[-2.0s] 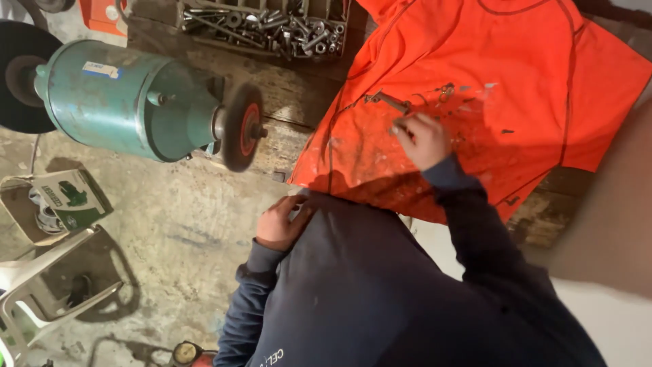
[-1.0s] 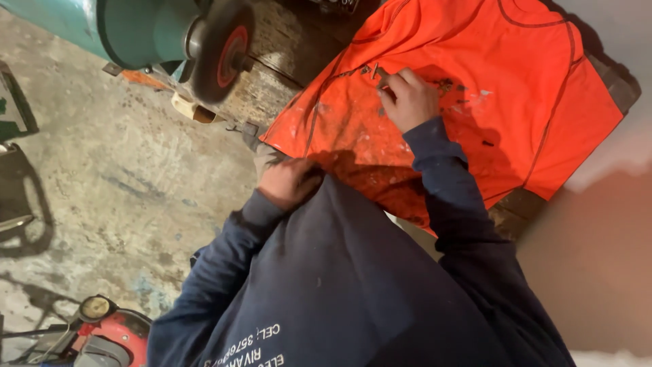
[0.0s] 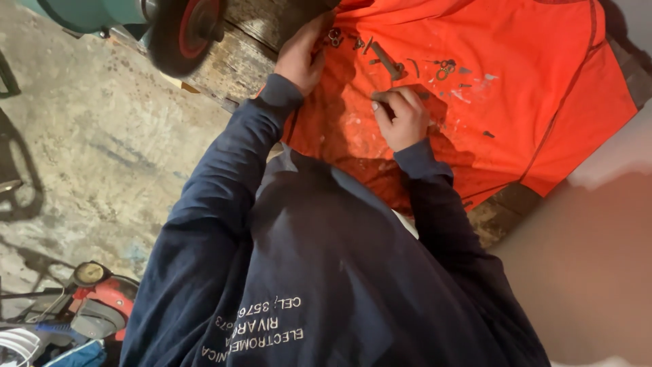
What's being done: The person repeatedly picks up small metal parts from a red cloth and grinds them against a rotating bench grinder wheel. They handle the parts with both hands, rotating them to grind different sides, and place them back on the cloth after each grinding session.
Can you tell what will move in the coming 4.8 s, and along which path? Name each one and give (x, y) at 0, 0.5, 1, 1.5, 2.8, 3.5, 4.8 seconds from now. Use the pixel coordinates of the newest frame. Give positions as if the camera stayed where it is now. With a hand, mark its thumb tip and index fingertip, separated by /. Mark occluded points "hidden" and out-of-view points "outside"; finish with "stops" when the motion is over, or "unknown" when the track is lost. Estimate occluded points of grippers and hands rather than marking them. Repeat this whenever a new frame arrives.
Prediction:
small metal screw: (375, 97) (362, 100) (359, 104) (360, 106) (301, 130) (314, 119) (313, 117)
left hand: (318, 51)/(329, 13) (308, 59)/(318, 33) (324, 61)/(327, 40) (328, 60)/(328, 47) (285, 134)/(291, 129) (301, 120)/(307, 123) (300, 117)/(298, 120)
right hand: (376, 101)/(377, 95) (367, 106)/(368, 99) (364, 108)/(364, 103) (363, 110)/(365, 105) (314, 126)/(308, 128) (330, 116)/(330, 120) (330, 110)/(324, 118)

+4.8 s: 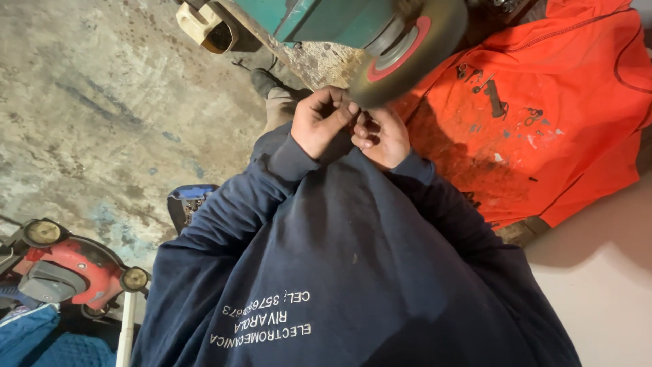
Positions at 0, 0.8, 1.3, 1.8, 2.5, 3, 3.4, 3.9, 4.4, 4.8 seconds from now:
right hand: (375, 104)/(367, 111) (371, 109)/(363, 109) (372, 104)/(364, 114) (371, 102)/(367, 106) (367, 116)/(363, 115) (374, 110)/(365, 111) (374, 106)/(368, 109) (371, 116)/(366, 117) (375, 110)/(367, 112) (375, 105)/(370, 108)

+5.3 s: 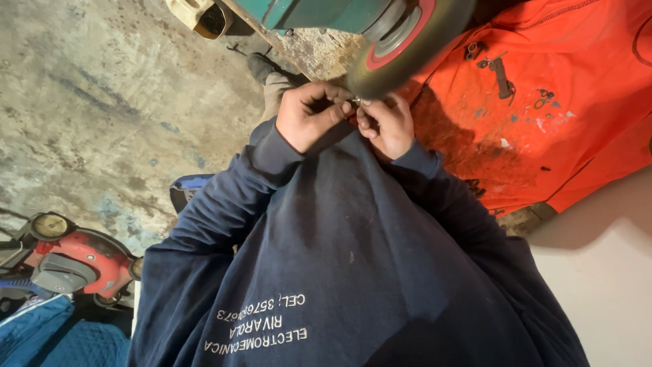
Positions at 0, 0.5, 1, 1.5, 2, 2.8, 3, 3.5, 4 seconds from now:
left hand: (345, 108)/(348, 100) (347, 113)/(342, 104) (344, 99)/(340, 97) (343, 92)/(340, 91) (345, 106)/(345, 92) (341, 104)/(343, 96) (341, 101)/(345, 94) (347, 95)/(349, 88) (349, 96)/(349, 91)
right hand: (368, 98)/(364, 99) (356, 113)/(358, 106) (359, 98)/(357, 97) (362, 97)/(362, 93) (359, 110)/(357, 104) (357, 106)/(357, 101) (356, 98)/(360, 90) (364, 92)/(360, 93) (367, 90)/(360, 98)

